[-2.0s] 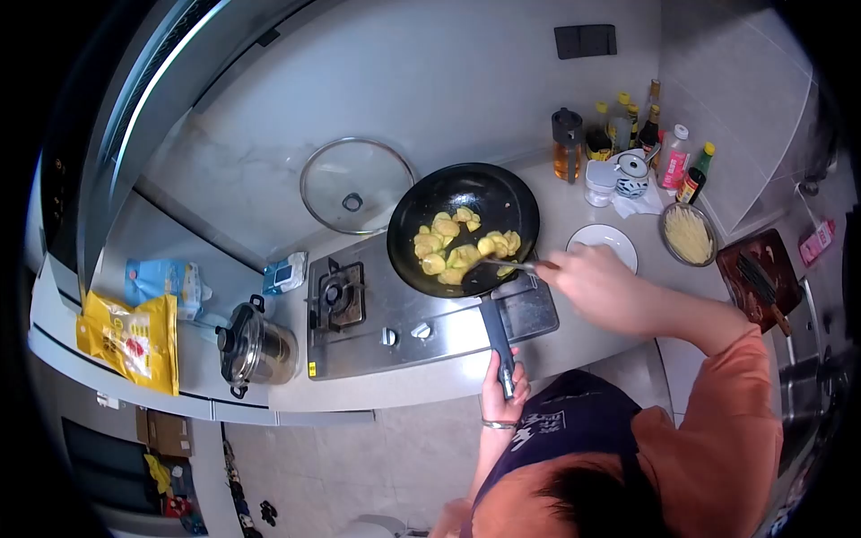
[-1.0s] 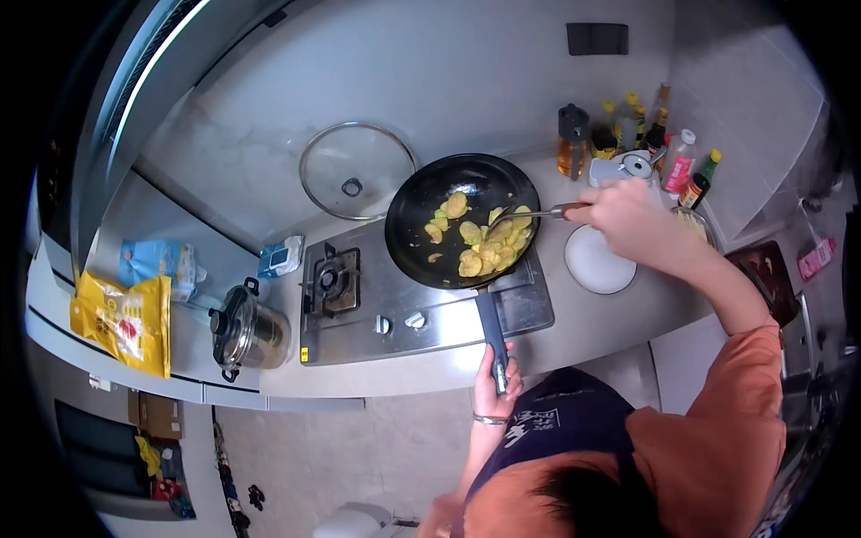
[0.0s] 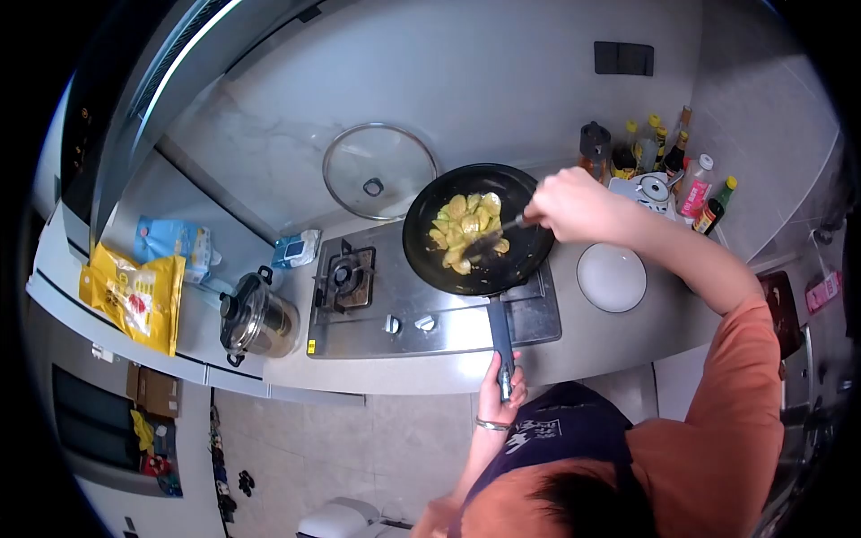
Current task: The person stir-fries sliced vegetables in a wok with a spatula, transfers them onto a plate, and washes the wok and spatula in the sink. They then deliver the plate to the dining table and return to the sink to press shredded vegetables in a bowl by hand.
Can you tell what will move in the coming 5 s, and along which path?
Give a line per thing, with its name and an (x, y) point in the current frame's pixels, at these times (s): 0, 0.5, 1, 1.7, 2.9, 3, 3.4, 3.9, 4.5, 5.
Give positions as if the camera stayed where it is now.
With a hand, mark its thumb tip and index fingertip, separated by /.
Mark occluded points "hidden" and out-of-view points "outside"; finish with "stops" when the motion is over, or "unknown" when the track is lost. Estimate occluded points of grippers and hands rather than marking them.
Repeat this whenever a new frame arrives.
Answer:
metal spatula with wooden handle: (511, 225) (527, 192) (499, 202) (527, 227) (528, 243) (525, 260) (523, 265) (513, 225) (542, 254) (541, 230)
right hand: (558, 221)/(542, 220) (562, 182)/(560, 183) (541, 213)/(524, 202) (591, 258)/(563, 233) (585, 276)/(558, 250) (584, 292)/(555, 266) (578, 299)/(555, 274) (561, 251)/(531, 231) (601, 271)/(572, 259) (594, 243)/(565, 233)

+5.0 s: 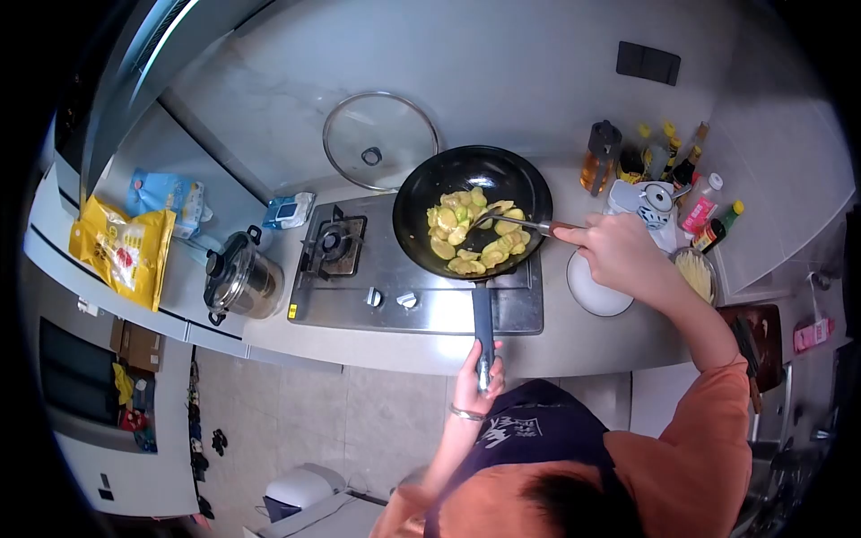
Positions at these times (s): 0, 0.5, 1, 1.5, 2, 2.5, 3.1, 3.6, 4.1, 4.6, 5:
metal spatula with wooden handle: (534, 225) (517, 221) (527, 200) (525, 162) (502, 194) (514, 221) (546, 252) (526, 247) (512, 221) (513, 220) (531, 237)
right hand: (587, 246)/(559, 230) (573, 243)/(545, 225) (590, 205)/(563, 201) (557, 144)/(560, 142) (552, 205)/(539, 187) (572, 241)/(545, 220) (615, 282)/(581, 253) (594, 287)/(561, 246) (558, 255)/(535, 227) (563, 258)/(536, 227) (580, 274)/(551, 247)

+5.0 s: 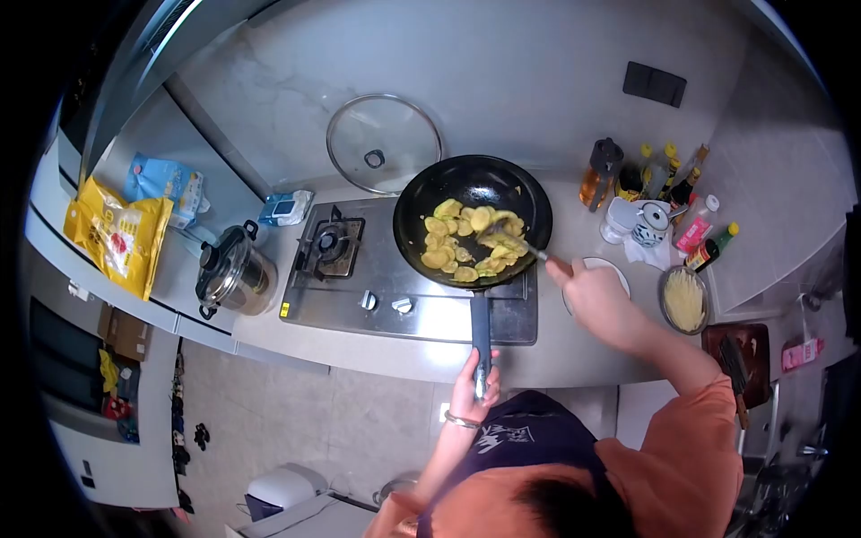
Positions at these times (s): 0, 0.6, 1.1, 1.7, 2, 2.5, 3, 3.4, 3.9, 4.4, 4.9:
metal spatula with wooden handle: (534, 250) (535, 221) (528, 178) (513, 196) (480, 211) (527, 226) (529, 191) (525, 197) (519, 263) (524, 250) (507, 231)
right hand: (580, 289)/(553, 261) (596, 232)/(560, 218) (565, 171)/(561, 170) (572, 193)/(555, 181) (537, 221)/(508, 212) (600, 245)/(566, 229) (572, 181)/(562, 176) (559, 195)/(555, 192) (581, 294)/(548, 269) (593, 276)/(556, 255) (550, 260)/(535, 237)

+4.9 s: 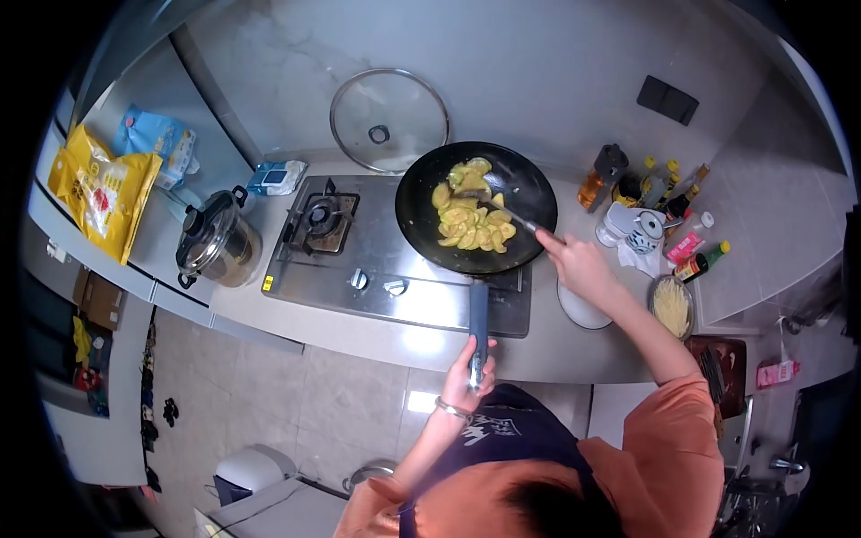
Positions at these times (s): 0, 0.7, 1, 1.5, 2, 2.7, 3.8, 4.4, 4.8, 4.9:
metal spatula with wooden handle: (519, 221) (543, 232) (512, 233) (556, 250) (559, 246) (566, 220) (531, 195) (572, 176) (527, 197) (544, 190)
right hand: (559, 254)/(546, 230) (592, 265)/(576, 244) (561, 267)/(538, 243) (617, 283)/(592, 261) (613, 279)/(592, 253) (633, 246)/(608, 223) (587, 192)/(566, 189) (603, 147)/(611, 154) (583, 206)/(571, 189) (594, 189)/(587, 179)

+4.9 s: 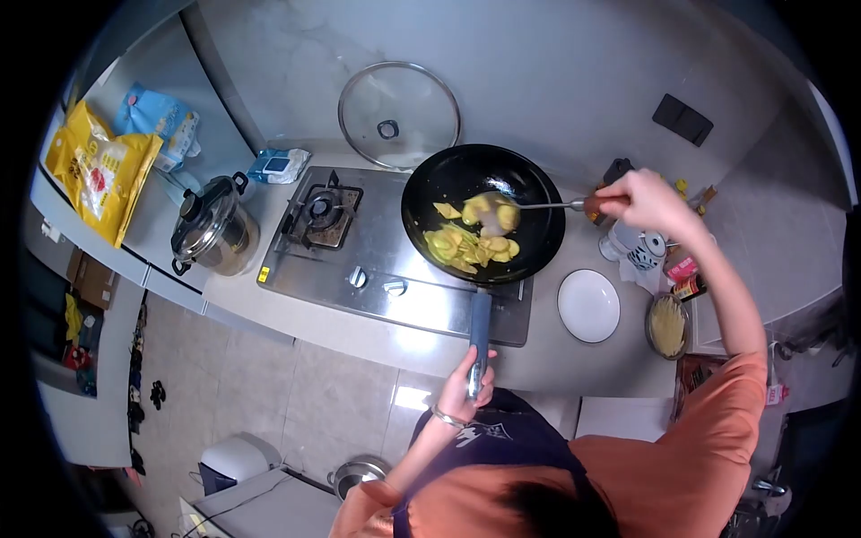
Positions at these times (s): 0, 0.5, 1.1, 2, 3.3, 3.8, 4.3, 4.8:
metal spatula with wooden handle: (560, 204) (535, 218) (539, 175) (563, 240) (547, 202) (554, 230) (538, 230) (533, 231)
left hand: (470, 349)/(495, 355) (469, 349)/(493, 354) (484, 339)/(494, 343) (490, 351)/(491, 345) stops
right hand: (611, 209)/(603, 197) (581, 209)/(575, 216) (574, 181)/(568, 175) (632, 257)/(603, 231) (591, 229)/(584, 206) (622, 258)/(596, 239) (588, 283)/(572, 253) (584, 280)/(566, 250)

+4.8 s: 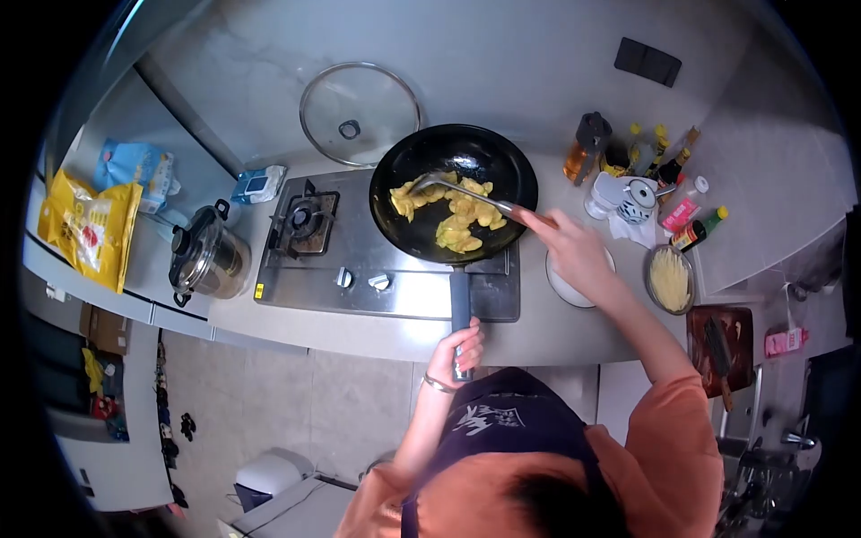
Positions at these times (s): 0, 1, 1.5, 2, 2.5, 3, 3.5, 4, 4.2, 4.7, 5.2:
metal spatula with wooden handle: (490, 202) (517, 216) (496, 211) (521, 212) (518, 211) (530, 220) (517, 203) (544, 239) (535, 236) (534, 234) (540, 241)
right hand: (555, 243)/(527, 214) (570, 267)/(550, 233) (555, 252)/(533, 225) (550, 245)/(548, 220) (552, 244)/(545, 229) (566, 258)/(560, 241) (556, 236)/(552, 219) (591, 293)/(586, 280) (569, 287)/(567, 270) (578, 281)/(571, 263) (587, 265)/(576, 252)

